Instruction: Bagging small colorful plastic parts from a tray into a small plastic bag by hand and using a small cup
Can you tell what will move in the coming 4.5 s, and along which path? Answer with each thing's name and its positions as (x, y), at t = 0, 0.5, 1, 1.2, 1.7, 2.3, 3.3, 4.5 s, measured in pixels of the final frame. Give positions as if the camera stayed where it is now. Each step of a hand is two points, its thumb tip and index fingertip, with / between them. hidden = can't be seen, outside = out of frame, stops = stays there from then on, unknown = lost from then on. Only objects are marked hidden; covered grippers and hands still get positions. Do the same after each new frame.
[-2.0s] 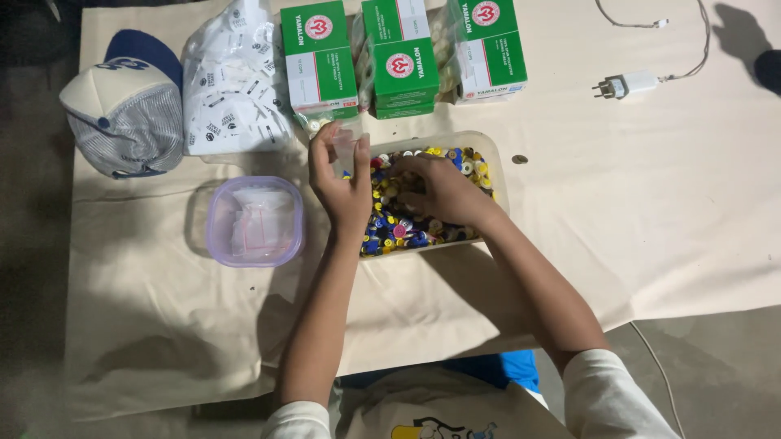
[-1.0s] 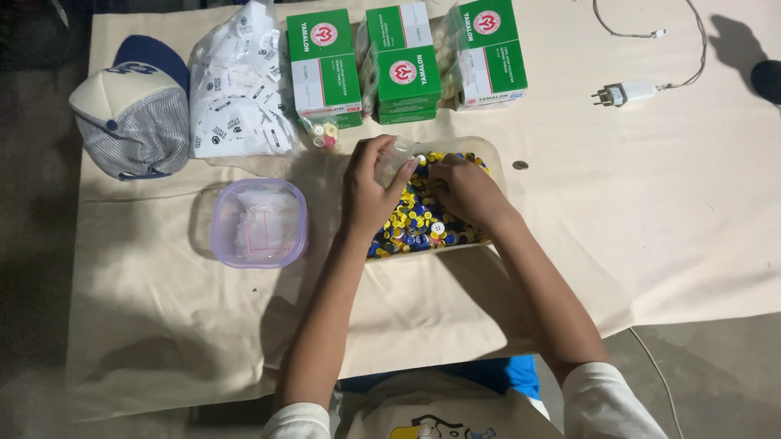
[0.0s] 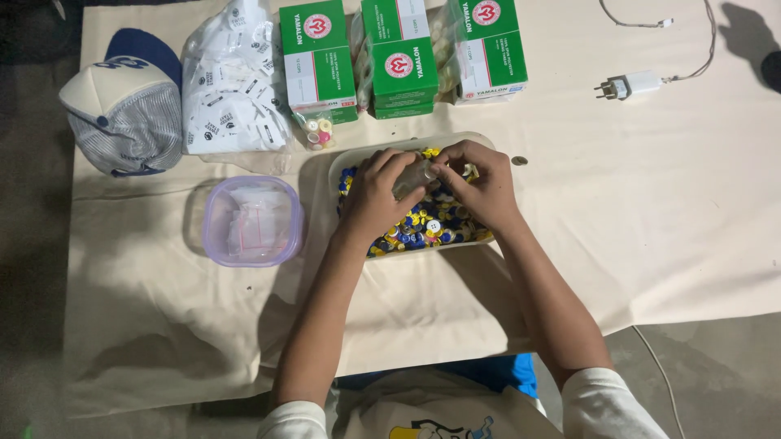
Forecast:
small clear zip bag: (412, 177) (410, 175) (395, 160) (362, 149) (386, 157) (401, 158) (356, 147) (396, 186)
left hand: (427, 187)/(418, 158) (417, 188)/(419, 157) (412, 160)/(400, 135) (366, 149)/(356, 125) (407, 158)/(383, 127) (420, 163)/(404, 133) (352, 143)/(344, 121) (428, 177)/(390, 187)
right hand: (431, 166)/(438, 164) (423, 175)/(427, 166) (430, 161)/(435, 161) (432, 166)/(430, 160) (435, 167)/(438, 161) (450, 143)/(452, 142) (402, 227)/(387, 217) (413, 206)/(408, 184)

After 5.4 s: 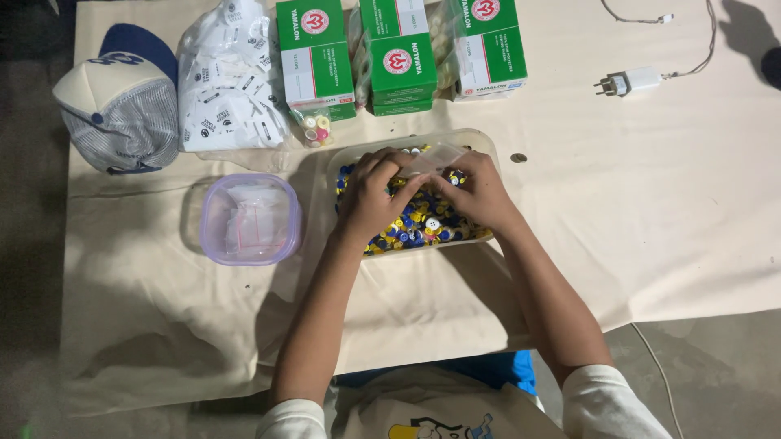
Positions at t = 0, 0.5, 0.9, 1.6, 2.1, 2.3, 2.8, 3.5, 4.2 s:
small clear zip bag: (433, 161) (414, 168) (413, 186) (393, 169) (379, 159) (381, 159) (382, 159) (389, 165) (391, 165)
left hand: (427, 171)/(416, 169) (416, 170)/(405, 169) (413, 204)/(420, 161) (417, 191)/(406, 151) (404, 172)/(387, 138) (405, 173)/(388, 142) (407, 174)/(389, 141) (413, 175)/(392, 152) (413, 178)/(392, 151)
right hand: (418, 174)/(432, 180) (416, 186)/(429, 189) (433, 198)/(434, 211) (404, 210)/(420, 183) (432, 187)/(436, 158) (428, 189)/(422, 163) (417, 192)/(411, 167) (424, 168)/(415, 163) (421, 176)/(415, 161)

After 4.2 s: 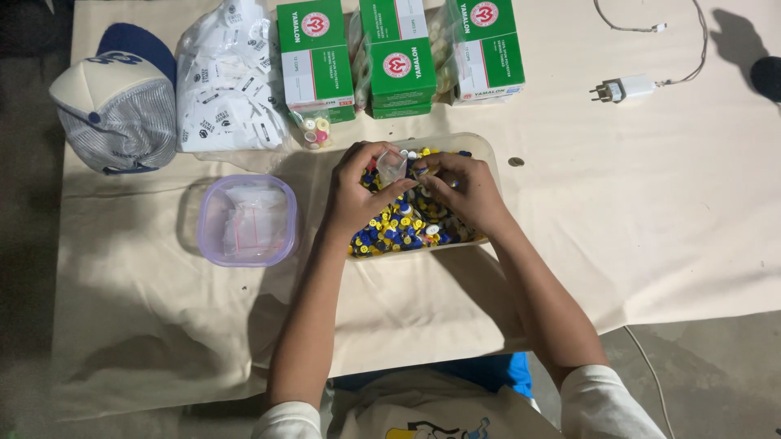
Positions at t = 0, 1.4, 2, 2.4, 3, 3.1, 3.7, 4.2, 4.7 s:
small clear zip bag: (392, 167) (392, 166) (395, 170) (393, 166) (404, 184) (403, 185) (364, 155) stops
left hand: (414, 180)/(393, 153) (415, 179)/(394, 151) (419, 181)/(401, 153) (416, 179)/(397, 151) (413, 197)/(413, 165) (415, 195)/(417, 164) (371, 158)/(381, 131) stops
right hand: (421, 179)/(415, 164) (433, 163)/(428, 158) (418, 183)/(424, 174) (421, 181)/(422, 174) (419, 185)/(424, 184) (415, 187)/(425, 184) (419, 210)/(408, 184) (431, 181)/(424, 168) (432, 183)/(424, 173)

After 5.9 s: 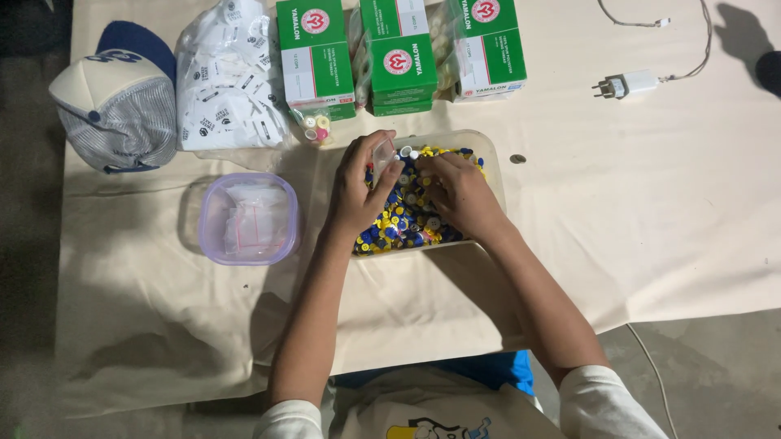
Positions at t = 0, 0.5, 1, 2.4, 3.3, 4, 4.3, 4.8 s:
small clear zip bag: (382, 159) (389, 170) (403, 172) (417, 176) (416, 156) (446, 120) (407, 149) (395, 161)
left hand: (399, 164)/(392, 132) (413, 177)/(398, 153) (426, 185)/(410, 149) (417, 184)/(398, 178) (406, 173)/(399, 180) (410, 170)/(400, 141) (422, 180)/(385, 116) (420, 179)/(398, 137)
right hand: (431, 181)/(419, 169) (433, 172)/(420, 163) (450, 150)/(456, 151) (415, 181)/(417, 170) (422, 178)/(435, 179) (449, 155)/(452, 154) (428, 175)/(434, 172) (415, 188)/(423, 185)

